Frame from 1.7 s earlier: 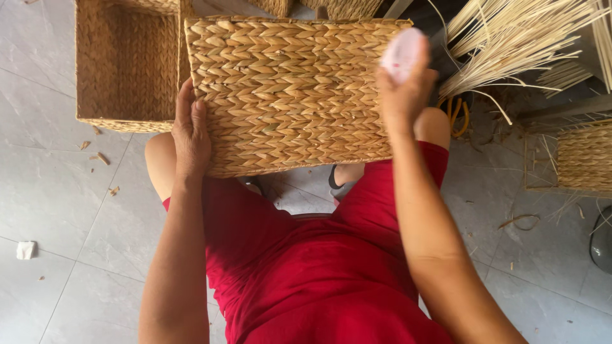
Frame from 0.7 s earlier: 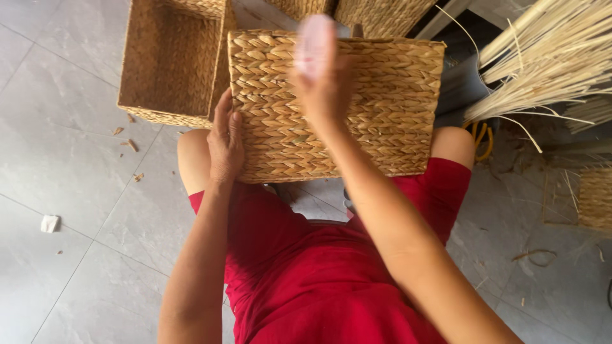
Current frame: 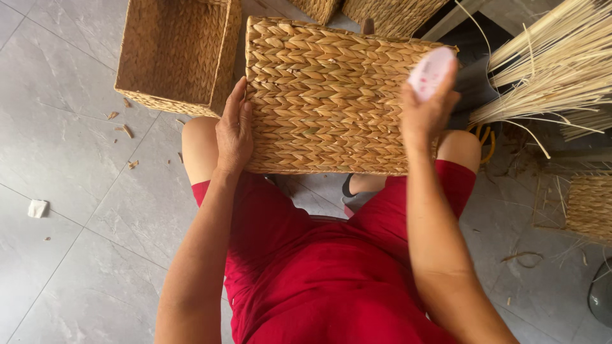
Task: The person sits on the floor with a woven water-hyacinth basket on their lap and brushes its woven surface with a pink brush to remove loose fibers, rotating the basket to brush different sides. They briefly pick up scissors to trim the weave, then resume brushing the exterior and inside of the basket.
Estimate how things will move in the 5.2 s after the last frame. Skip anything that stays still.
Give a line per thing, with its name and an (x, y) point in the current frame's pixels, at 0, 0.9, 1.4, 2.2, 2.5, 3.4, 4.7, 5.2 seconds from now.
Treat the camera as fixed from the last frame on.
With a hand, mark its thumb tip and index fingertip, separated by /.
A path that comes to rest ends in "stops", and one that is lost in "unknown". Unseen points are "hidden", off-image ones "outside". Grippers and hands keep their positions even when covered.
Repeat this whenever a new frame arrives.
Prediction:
rectangular woven water-hyacinth basket: (344, 100) (350, 108) (360, 96) (341, 82) (344, 85) (333, 115) (343, 118) (341, 117)
pink oval scrub brush: (431, 74) (462, 103) (506, 76) (444, 75) (444, 74) (439, 118) (387, 123) (371, 146)
left hand: (248, 101)/(242, 77) (249, 99)/(243, 73) (235, 91)/(224, 62) (251, 87)/(221, 50) (250, 85)/(222, 48) (226, 82)/(212, 58) (235, 104)/(230, 89) (232, 105)/(229, 91)
right hand: (405, 85)/(458, 57) (463, 105)/(498, 90) (503, 88)/(542, 69) (441, 77)/(475, 52) (441, 75)/(477, 52) (434, 131)/(462, 110) (366, 139)/(408, 114) (361, 164)/(391, 133)

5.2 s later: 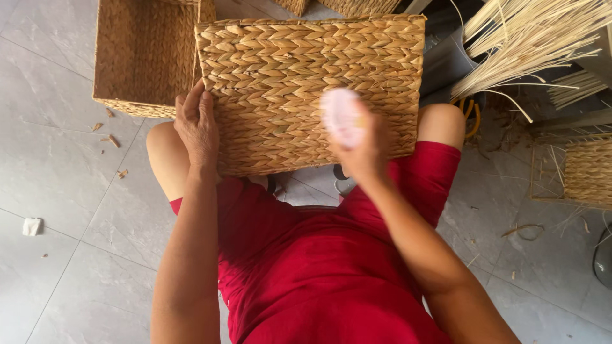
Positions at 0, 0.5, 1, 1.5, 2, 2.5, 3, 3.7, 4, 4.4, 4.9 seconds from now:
pink oval scrub brush: (342, 117) (254, 143) (408, 129) (266, 125) (347, 81) (391, 53) (224, 61) (346, 56) (230, 91) (428, 87) (241, 122)
right hand: (336, 136)/(358, 101) (256, 166)/(262, 128) (388, 146)/(421, 114) (269, 147)/(271, 112) (329, 100)/(366, 62) (375, 73)/(413, 33) (208, 81)/(222, 25) (326, 72)/(366, 33) (228, 114)/(234, 65) (408, 104)/(450, 71) (242, 145)/(247, 101)

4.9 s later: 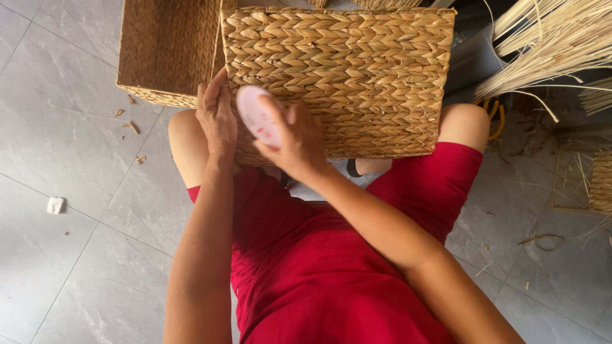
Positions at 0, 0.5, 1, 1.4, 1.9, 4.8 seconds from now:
rectangular woven water-hyacinth basket: (337, 84) (343, 85) (343, 83) (348, 84) (344, 66) (334, 68)
pink oval scrub brush: (259, 116) (408, 111) (282, 144) (419, 124) (410, 108) hidden
left hand: (224, 82)/(223, 65) (230, 82)/(232, 64) (228, 77)/(228, 59) (236, 74)/(232, 56) (235, 62)/(229, 43) (246, 69)/(235, 49)
right hand: (258, 139)/(267, 94) (388, 127)/(425, 97) (285, 167)/(288, 128) (402, 141)/(438, 116) (393, 124)/(421, 101) unknown

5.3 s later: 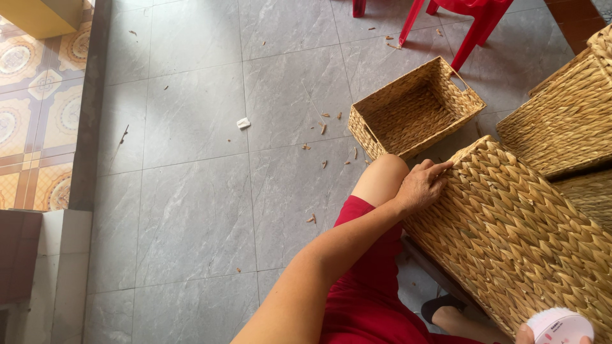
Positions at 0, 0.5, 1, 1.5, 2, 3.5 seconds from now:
rectangular woven water-hyacinth basket: (516, 239) (519, 241) (520, 241) (528, 250) (529, 251) (526, 259)
pink oval scrub brush: hidden (559, 330) (546, 320) (450, 237) (555, 323) outside
left hand: (447, 178)/(453, 161) (447, 177)/(453, 161) (448, 177)/(455, 160) (447, 178)/(455, 161) (444, 181)/(452, 165) (436, 186)/(449, 170)

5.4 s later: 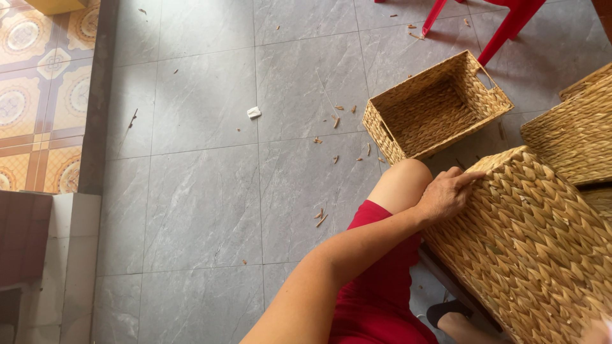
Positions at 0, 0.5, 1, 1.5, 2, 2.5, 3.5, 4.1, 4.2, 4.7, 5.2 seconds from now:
rectangular woven water-hyacinth basket: (535, 248) (537, 251) (539, 250) (541, 252) (551, 267) (537, 272) (537, 267) (546, 270) (540, 273) (500, 300) (519, 303)
pink oval scrub brush: hidden (494, 215) (606, 336) (491, 237) (560, 336) (490, 292) outside outside outside outside outside
left hand: (472, 184)/(486, 172) (474, 181)/(483, 168) (476, 183)/(488, 170) (473, 180)/(487, 165) (461, 193)/(475, 177) (449, 189)/(464, 174) (443, 187)/(457, 173) (423, 179)/(424, 185) (416, 174)/(412, 188) (441, 174)/(448, 182) (425, 168)/(434, 168)

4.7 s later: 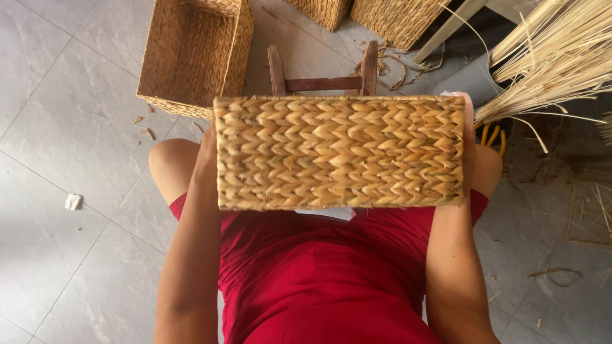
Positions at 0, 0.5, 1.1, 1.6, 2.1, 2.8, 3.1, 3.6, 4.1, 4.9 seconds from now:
rectangular woven water-hyacinth basket: (339, 151) (334, 149) (333, 150) (333, 137) (335, 147) (340, 144) (344, 151) (349, 149) (345, 144) (369, 141)
pink oval scrub brush: (461, 103) (479, 111) (465, 114) (493, 121) (509, 150) (381, 218) (265, 196) (369, 185) (336, 188) (370, 186)
left hand: (218, 106)/(240, 102) (170, 128)/(187, 115) (205, 137)/(205, 114) (199, 170)/(171, 123) (201, 185)/(208, 179) (197, 193)/(211, 196) (196, 201)/(211, 202) (206, 197)/(220, 196) (208, 187)/(221, 190) (234, 175)/(242, 173)
right hand: (466, 114)/(445, 96) (479, 127)/(459, 107) (483, 138)/(462, 122) (498, 148)/(479, 121) (526, 180)/(500, 143) (381, 248)/(418, 199) (268, 218)/(264, 182) (360, 206)/(370, 174) (329, 205)/(323, 176) (375, 205)/(368, 176)

